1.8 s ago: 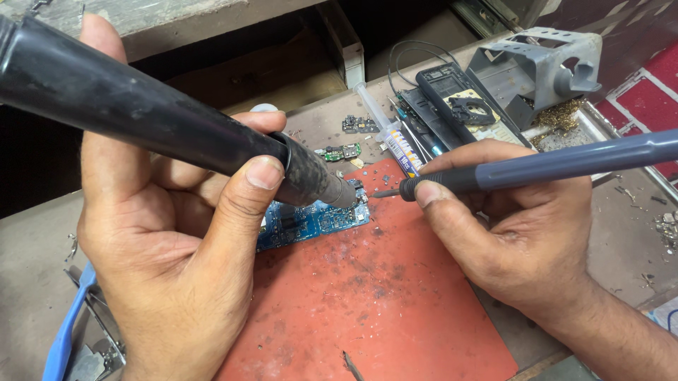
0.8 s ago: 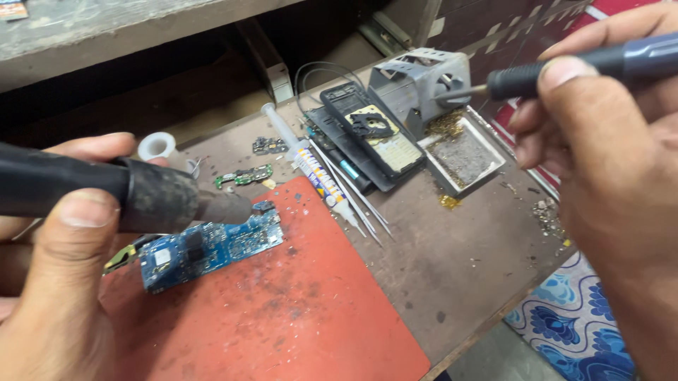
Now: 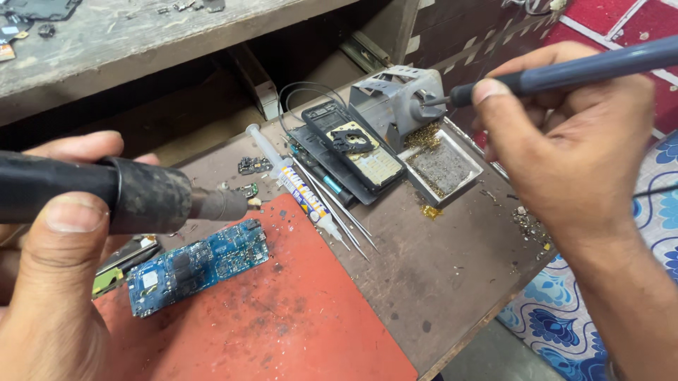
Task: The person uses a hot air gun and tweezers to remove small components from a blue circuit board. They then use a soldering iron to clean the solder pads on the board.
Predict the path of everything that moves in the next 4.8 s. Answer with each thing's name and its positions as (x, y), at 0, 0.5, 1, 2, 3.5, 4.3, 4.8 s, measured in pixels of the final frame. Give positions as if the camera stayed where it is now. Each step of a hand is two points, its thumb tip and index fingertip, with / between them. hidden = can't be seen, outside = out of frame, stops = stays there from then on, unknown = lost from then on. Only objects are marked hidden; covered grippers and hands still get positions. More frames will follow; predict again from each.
black hot air gun: (69, 190) (127, 98) (151, 97) (153, 108) (15, 205) (22, 200) (25, 198)
blue-grey soldering iron: (567, 74) (534, 73) (530, 95) (425, 115) stops
metal tweezers: (335, 204) (335, 204) (335, 204) (329, 206) (339, 174) (337, 187) (336, 190)
left hand: (91, 178)/(102, 156) (194, 107)/(174, 77) (218, 111)/(200, 82) (218, 123)/(87, 48) (114, 213)/outside (111, 216)/outside (110, 217)/outside
right hand: (489, 87)/(492, 88) (447, 100)/(458, 101) (439, 114)/(472, 119) (355, 223)/(371, 232) (315, 199)/(309, 184) (322, 214)/(322, 183) (322, 217)/(323, 188)

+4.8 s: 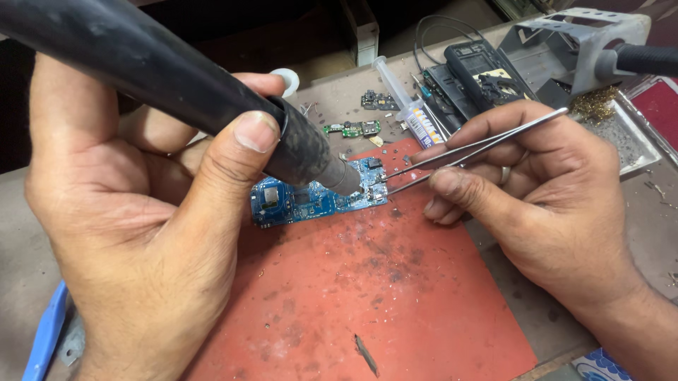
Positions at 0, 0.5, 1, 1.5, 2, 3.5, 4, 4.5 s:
black hot air gun: (180, 85) (179, 87) (179, 89) (176, 92) (178, 93) (180, 97) stops
metal tweezers: (477, 146) (478, 148) (488, 142) (521, 118) (528, 112) (477, 141) stops
tiny dark metal component: hidden hidden (381, 187) (406, 158) (411, 149) stops
left hand: (261, 124)/(124, 8) (264, 124)/(126, 2) (265, 122)/outside (266, 130)/outside (268, 126)/outside (274, 137)/outside (275, 136)/(109, 2) (276, 138)/(109, 7)
right hand: (450, 175)/(458, 142) (449, 175)/(456, 146) (458, 170)/(466, 140) (483, 142)/(507, 117) (481, 135)/(505, 109) (456, 173)/(462, 140) (453, 174)/(460, 143) (453, 176)/(460, 145)

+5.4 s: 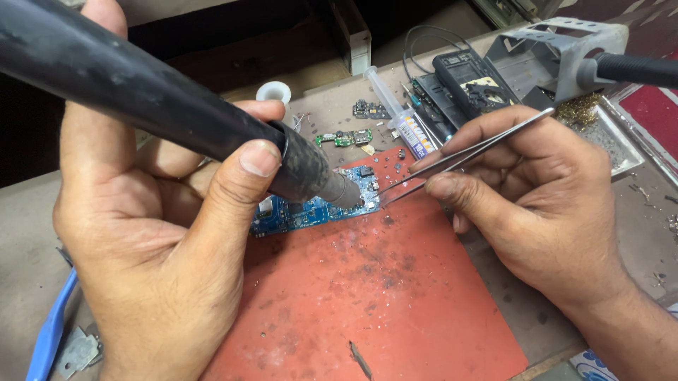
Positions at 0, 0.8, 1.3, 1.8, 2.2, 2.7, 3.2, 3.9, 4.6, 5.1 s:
left hand: (264, 147)/(108, 26) (265, 141)/(102, 25) (267, 141)/(101, 18) (264, 143)/(99, 26) (261, 147)/(99, 29) (264, 139)/(94, 15) (261, 147)/(100, 33) (264, 147)/(103, 30) (263, 143)/(95, 26) (266, 142)/(100, 21)
right hand: (445, 180)/(454, 146) (445, 177)/(454, 146) (448, 177)/(458, 144) (447, 175)/(457, 145) (451, 176)/(459, 143) (451, 176)/(462, 142) (455, 170)/(465, 139) (455, 170)/(464, 136) (448, 177)/(456, 143) (448, 178)/(456, 146)

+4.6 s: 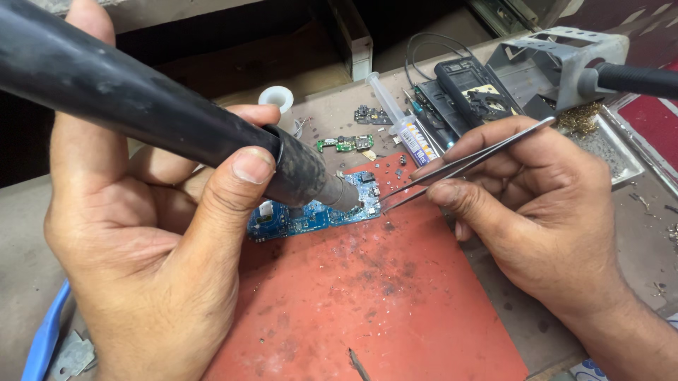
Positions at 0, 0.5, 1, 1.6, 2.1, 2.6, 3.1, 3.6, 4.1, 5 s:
black hot air gun: (175, 116) (176, 118) (177, 120) (173, 122) (173, 123) (170, 122) (174, 127) (178, 128) (184, 130) (183, 131)
metal tweezers: (466, 162) (468, 161) (465, 163) (484, 151) (489, 140) (504, 139) (473, 153) stops
tiny white square component: (372, 211) (372, 211) (372, 211) (383, 192) (395, 176) stops
left hand: (262, 151)/(95, 32) (265, 150)/(100, 27) (269, 152)/(99, 28) (262, 155)/(95, 39) (269, 159)/(99, 40) (261, 154)/(91, 39) (275, 148)/(92, 32) (277, 154)/(102, 46) stops
right hand: (448, 185)/(456, 150) (447, 186)/(456, 153) (447, 186)/(453, 154) (464, 166)/(475, 139) (463, 157)/(481, 131) (470, 155)/(494, 126) (452, 173)/(465, 138) stops

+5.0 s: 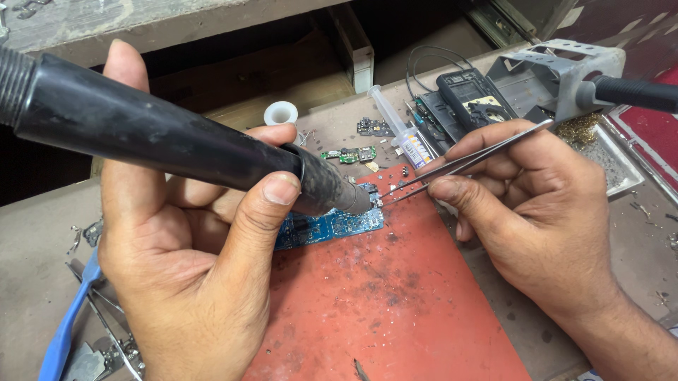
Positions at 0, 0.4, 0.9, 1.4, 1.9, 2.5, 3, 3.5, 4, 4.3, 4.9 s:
black hot air gun: (191, 147) (191, 147) (179, 144) (181, 145) (178, 146) (171, 147) (175, 148) (179, 148) stops
metal tweezers: (466, 161) (470, 160) (518, 143) (506, 153) (515, 150) (464, 142) (462, 139) (453, 144) stops
small silver connector: (378, 202) (379, 200) (414, 171) (412, 182) stops
left hand: (283, 170)/(118, 69) (284, 171)/(119, 71) (278, 167)/(96, 67) (281, 165)/(101, 63) (279, 169)/(97, 70) (273, 167)/(86, 69) (276, 165)/(109, 64) (275, 169)/(107, 73) (278, 167)/(105, 65) stops
right hand: (450, 182)/(458, 151) (451, 177)/(463, 149) (477, 157)/(503, 132) (462, 167)/(488, 145) (471, 167)/(501, 136) (444, 167)/(452, 134) (441, 161)/(451, 129) (432, 168)/(440, 135) (434, 166)/(442, 137) (434, 165)/(440, 138) (433, 166)/(437, 145)

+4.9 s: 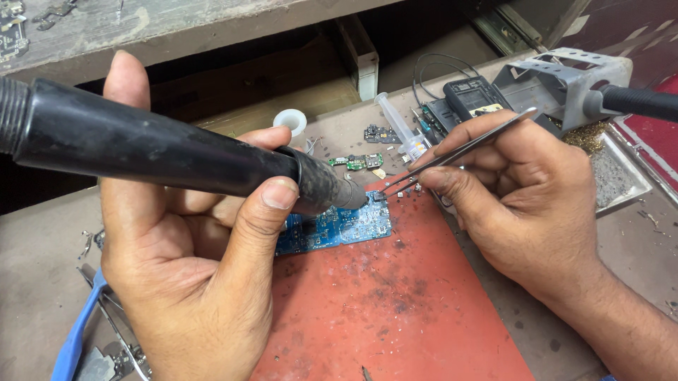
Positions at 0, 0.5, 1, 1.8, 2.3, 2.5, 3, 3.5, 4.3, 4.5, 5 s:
left hand: (286, 176)/(121, 78) (288, 177)/(123, 79) (287, 177)/(122, 74) (289, 176)/(135, 74) (292, 179)/(147, 79) (290, 177)/(145, 77) (289, 181)/(149, 79) (291, 179)/(147, 77) (291, 181)/(150, 77) (293, 181)/(152, 77) (290, 181)/(151, 83)

